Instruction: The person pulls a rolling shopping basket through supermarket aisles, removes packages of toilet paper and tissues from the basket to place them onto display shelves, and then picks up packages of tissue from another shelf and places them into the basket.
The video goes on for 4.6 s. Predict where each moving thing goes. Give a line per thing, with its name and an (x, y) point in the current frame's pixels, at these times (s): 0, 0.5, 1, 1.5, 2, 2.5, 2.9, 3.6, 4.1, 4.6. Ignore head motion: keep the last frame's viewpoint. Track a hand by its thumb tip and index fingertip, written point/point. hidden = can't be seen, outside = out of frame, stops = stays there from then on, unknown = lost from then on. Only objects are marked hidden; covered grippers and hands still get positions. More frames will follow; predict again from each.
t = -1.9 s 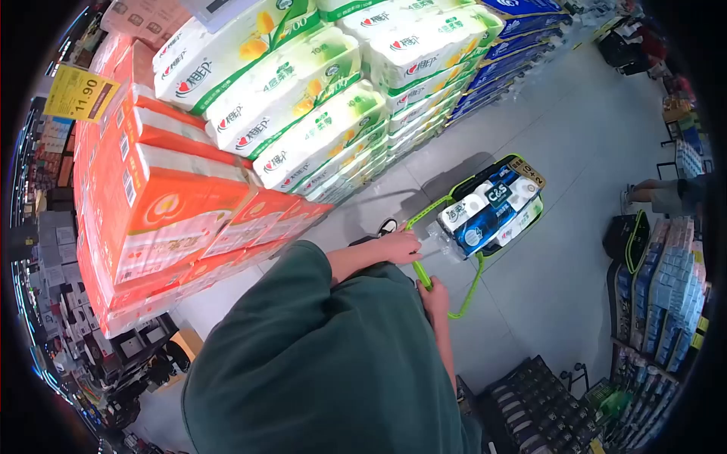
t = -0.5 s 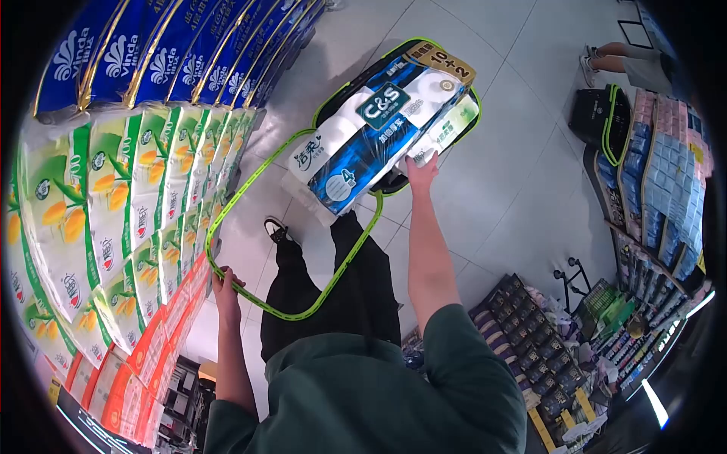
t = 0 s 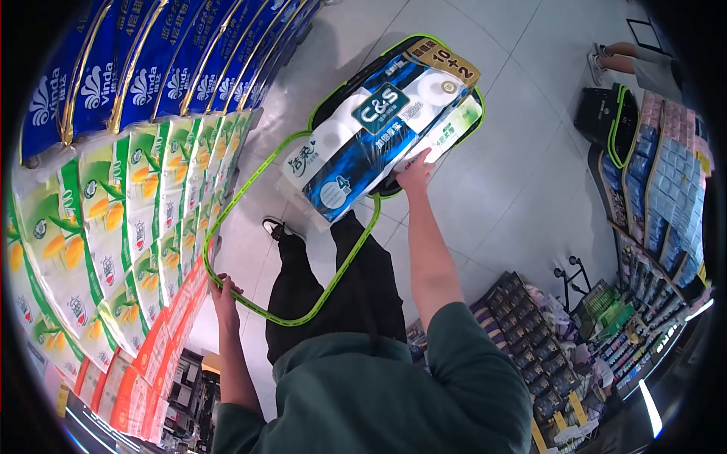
black rolling shopping basket with green handle: (394, 120) (393, 115) (393, 120) (402, 107) stops
green and white tulip-print toilet paper pack: (450, 132) (451, 129) (454, 161) (445, 331) (187, 436) (122, 412) (127, 415) (105, 407) (128, 431) (110, 389)
left hand: (227, 278)/(225, 274) (225, 275)/(223, 270) (217, 269)/(217, 266) (210, 284)/(200, 277) (155, 324)/(162, 313) (136, 391)/(128, 377) (135, 408)/(128, 394) (140, 414)/(127, 387) (153, 406)/(137, 394) (130, 374)/(127, 365)
right hand: (391, 173)/(430, 151) (398, 163)/(431, 147) (465, 171)/(481, 157) (458, 343)/(489, 301) outside (150, 442)/(91, 394) (111, 388)/(100, 400) unknown

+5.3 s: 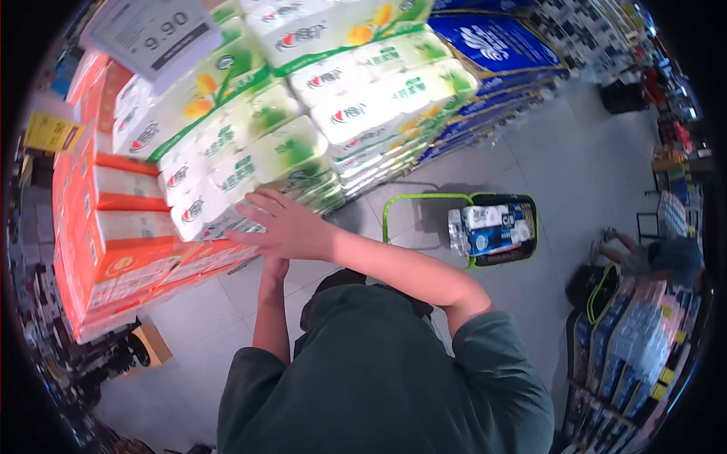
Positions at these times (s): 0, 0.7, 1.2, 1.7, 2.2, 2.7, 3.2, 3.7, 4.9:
blue and white C&S toilet paper pack: (492, 229) (492, 229) (501, 226) (528, 210) (546, 231) (511, 225) (503, 227) (493, 222) (493, 222)
green and white tulip-print toilet paper pack: hidden hidden hidden hidden (489, 224) (484, 224) (477, 224) (467, 224) (414, 178)
left hand: (281, 226)/(290, 218) (451, 240)/(438, 234) (472, 221)/(451, 218) (539, 202)/(534, 183) (513, 227)/(518, 211) (455, 232)/(460, 217) (486, 236)/(492, 222) (493, 240)/(503, 218) (335, 224)/(351, 207)
right hand: (265, 249)/(235, 231) (491, 254)/(481, 262) (494, 237)/(487, 244) (553, 226)/(535, 223) (568, 242)/(556, 232) (553, 250)/(542, 241) (547, 248)/(535, 241) (516, 233)/(507, 233) (553, 212)/(549, 179)

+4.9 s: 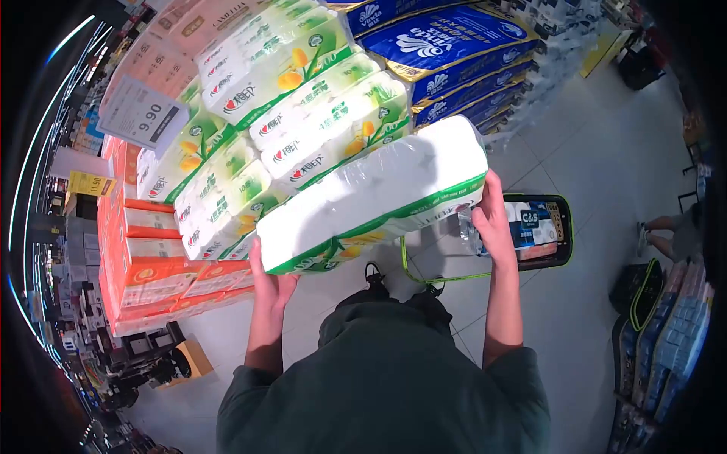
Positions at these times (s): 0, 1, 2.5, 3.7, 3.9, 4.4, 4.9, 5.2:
black rolling shopping basket with green handle: (532, 232) (532, 232) (526, 233) (539, 234) (550, 231) (573, 212) (585, 193) (591, 185)
green and white tulip-print toilet paper pack: (373, 195) (312, 116) (337, 124) stops
left hand: (253, 241)/(282, 229) (283, 252)/(287, 235) (371, 257)/(368, 254) (426, 275)/(439, 268) (453, 284)/(457, 275) (525, 273)/(526, 267) (566, 221)/(564, 215) (579, 223)/(575, 217)
right hand: (474, 206)/(475, 168) (189, 177)/(212, 98) (389, 257)/(407, 247) (444, 310)/(446, 310) (471, 321)/(473, 320) (539, 305)/(542, 304) (591, 283)/(580, 280) (610, 261)/(603, 258)

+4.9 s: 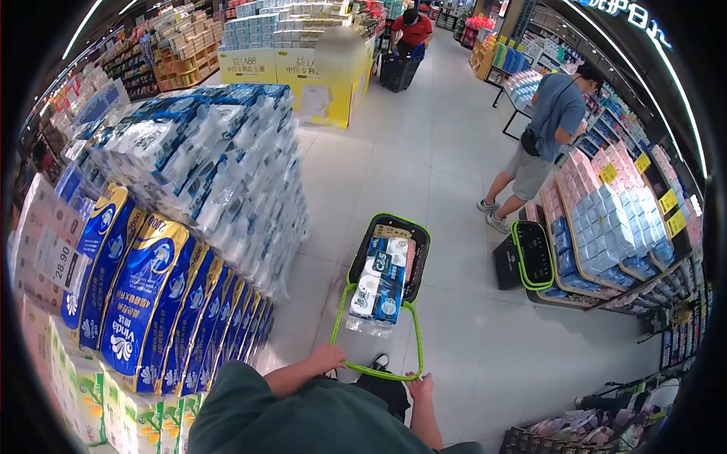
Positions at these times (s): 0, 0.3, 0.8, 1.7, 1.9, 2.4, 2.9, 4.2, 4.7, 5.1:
black rolling shopping basket with green handle: (390, 261) (404, 234) (408, 187) (354, 127) (343, 115) (308, 100) (270, 96) (219, 95) (210, 114) (213, 121)
blue and white C&S toilet paper pack: (382, 278) (382, 278) (382, 278) (382, 278) (382, 278) (382, 278) (382, 278) (382, 278) (237, 150) (234, 150)
left hand: (344, 368)/(341, 361) (366, 350)/(361, 344) (424, 294)/(417, 294) (415, 192)/(408, 196) (404, 172)/(397, 177) (369, 139)/(365, 144) (327, 131)/(325, 138) (257, 128)/(258, 132) (256, 129)/(257, 133) (263, 135)/(265, 139)
right hand: (431, 372)/(420, 373) (442, 331)/(432, 334) (463, 250)/(460, 257) (419, 155)/(421, 161) (402, 140)/(406, 145) (364, 121)/(365, 123) (329, 115)/(329, 115) (252, 126)/(259, 128) (232, 135)/(234, 143) (228, 136)/(230, 141)

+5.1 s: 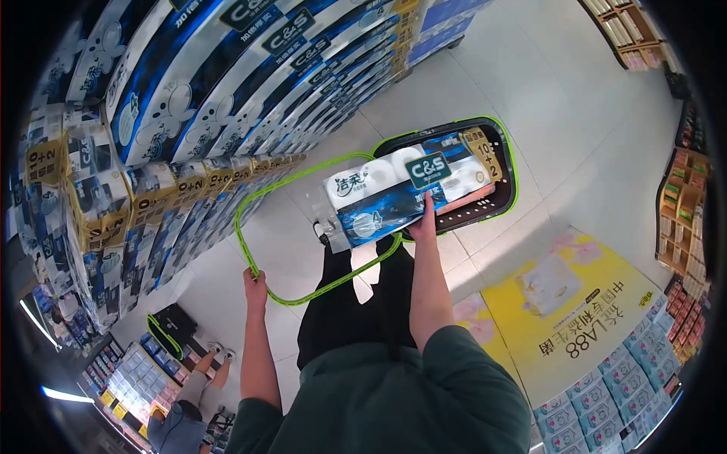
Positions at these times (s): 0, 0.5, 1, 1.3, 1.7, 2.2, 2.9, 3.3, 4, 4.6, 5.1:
black rolling shopping basket with green handle: (445, 178) (282, 357) (282, 357) (282, 357) (282, 357) (400, 202) (412, 189) (449, 190) (540, 211) (549, 244) (569, 265)
blue and white C&S toilet paper pack: (409, 187) (382, 235) (379, 226) (176, 38) outside outside outside stops
left hand: (261, 272)/(252, 268) (297, 262)/(298, 246) (254, 335)/(232, 282) (59, 325)/(34, 298) (180, 300)/(160, 291) (277, 279)/(266, 276) (268, 261)/(272, 266) (296, 258)/(301, 256) (312, 235)/(315, 225) (391, 320)/(401, 306) (420, 346)/(424, 327)
right hand: (428, 194)/(418, 190) (418, 241)/(396, 238) (442, 275)/(419, 248) unknown

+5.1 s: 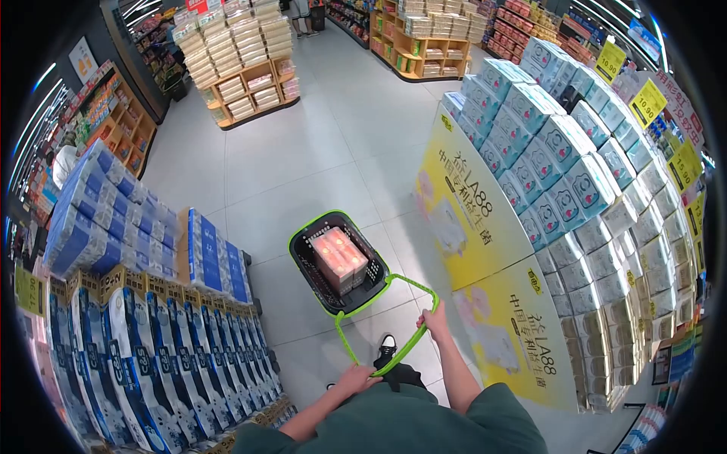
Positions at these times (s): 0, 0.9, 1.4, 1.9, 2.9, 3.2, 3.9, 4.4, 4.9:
black rolling shopping basket with green handle: (338, 263) (303, 214) (260, 183) (224, 163) (178, 182) (162, 176) (135, 201) (121, 213) (110, 222)
left hand: (381, 381)/(375, 373) (390, 281)/(383, 284) (337, 218)/(334, 223) (293, 178)/(291, 184) (216, 157)/(224, 166) (197, 166)/(201, 173) (157, 202)/(162, 199) (144, 206)/(149, 209) (130, 212)/(134, 214)
right hand: (424, 312)/(432, 303) (413, 219)/(416, 214) (343, 165)/(346, 161) (283, 139)/(285, 135) (220, 138)/(222, 140) (203, 145)/(202, 150) (167, 167)/(170, 170) (149, 187)/(152, 187) (135, 195)/(138, 196)

